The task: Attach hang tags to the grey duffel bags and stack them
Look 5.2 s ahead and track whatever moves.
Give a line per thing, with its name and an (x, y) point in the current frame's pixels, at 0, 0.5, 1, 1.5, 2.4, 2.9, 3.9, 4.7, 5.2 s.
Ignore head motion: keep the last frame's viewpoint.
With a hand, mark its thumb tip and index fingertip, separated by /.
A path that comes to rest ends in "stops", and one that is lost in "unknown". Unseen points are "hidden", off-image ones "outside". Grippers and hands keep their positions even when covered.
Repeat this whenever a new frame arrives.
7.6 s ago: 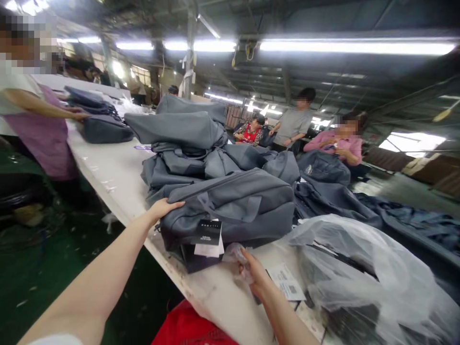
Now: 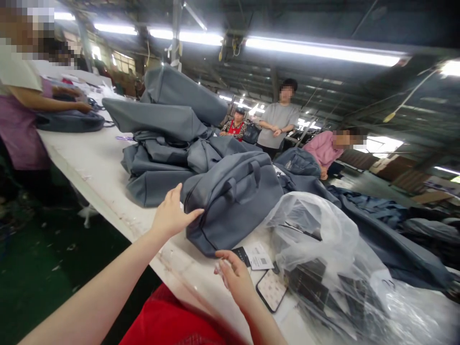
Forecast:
grey duffel bag: (231, 199) (223, 199) (213, 196) stops
black and white hang tag set: (252, 256) (252, 256) (252, 256) (252, 256) (241, 263) (242, 270) (223, 268) (218, 259) (219, 262)
small white cloth: (222, 271) (217, 233) (213, 231) hidden hidden hidden hidden hidden hidden
left hand: (198, 207)/(180, 185) (186, 190)/(187, 175) (150, 218)/(146, 210) (202, 266)/(214, 258) (212, 252)/(214, 248) (244, 271)/(249, 259) (226, 258)/(226, 260) (218, 250)/(212, 249) (216, 257)/(212, 257)
right hand: (220, 260)/(216, 256) (215, 229)/(210, 227) (215, 224)/(210, 230) (216, 248)/(205, 264) (257, 262)/(253, 262) (267, 235)/(264, 240) (235, 258)/(226, 261) (243, 236)/(240, 242) (230, 252)/(221, 258)

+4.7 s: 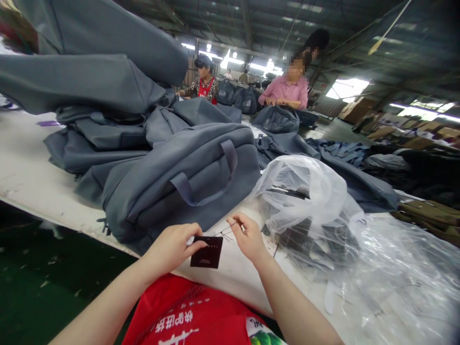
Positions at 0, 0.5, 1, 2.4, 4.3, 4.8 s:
grey duffel bag: (183, 184) (183, 184) (183, 184) (183, 184) (197, 192) (196, 194)
black and white hang tag set: (206, 252) (209, 254) (209, 262) hidden hidden (167, 190)
small white cloth: hidden hidden hidden (152, 295) (169, 197) (146, 178)
left hand: (204, 242)/(199, 241) (205, 248)/(200, 248) (206, 259)/(204, 257) (168, 271)/(172, 277) (174, 169)/(172, 163) (172, 158)/(173, 169)
right hand: (230, 219)/(229, 225) (218, 240)/(210, 247) (217, 244)/(219, 247) (170, 226)/(163, 216) (178, 158)/(184, 168) (205, 169)/(204, 179)

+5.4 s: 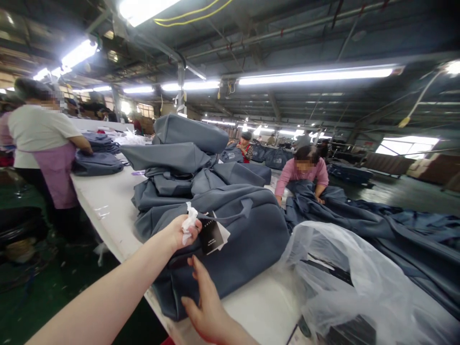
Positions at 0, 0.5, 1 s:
black and white hang tag set: (213, 235) (213, 253) (211, 253)
small white cloth: (189, 223) (193, 246) (177, 226)
left hand: (201, 218)/(202, 217) (204, 224)/(210, 224) (188, 204)/(183, 215)
right hand: (186, 300)/(194, 259) (211, 257)/(211, 243) (213, 254)/(212, 253)

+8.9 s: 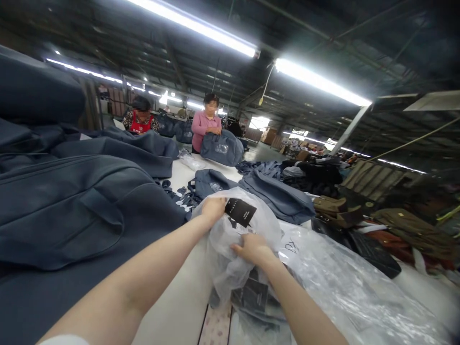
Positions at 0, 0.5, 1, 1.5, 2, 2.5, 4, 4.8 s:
translucent plastic bag of tags: (241, 247) (237, 256) (240, 259) (235, 276) stops
right hand: (233, 247)/(242, 245) (233, 309)/(234, 307) (222, 307)/(219, 299) outside outside outside outside (175, 317)/(172, 334)

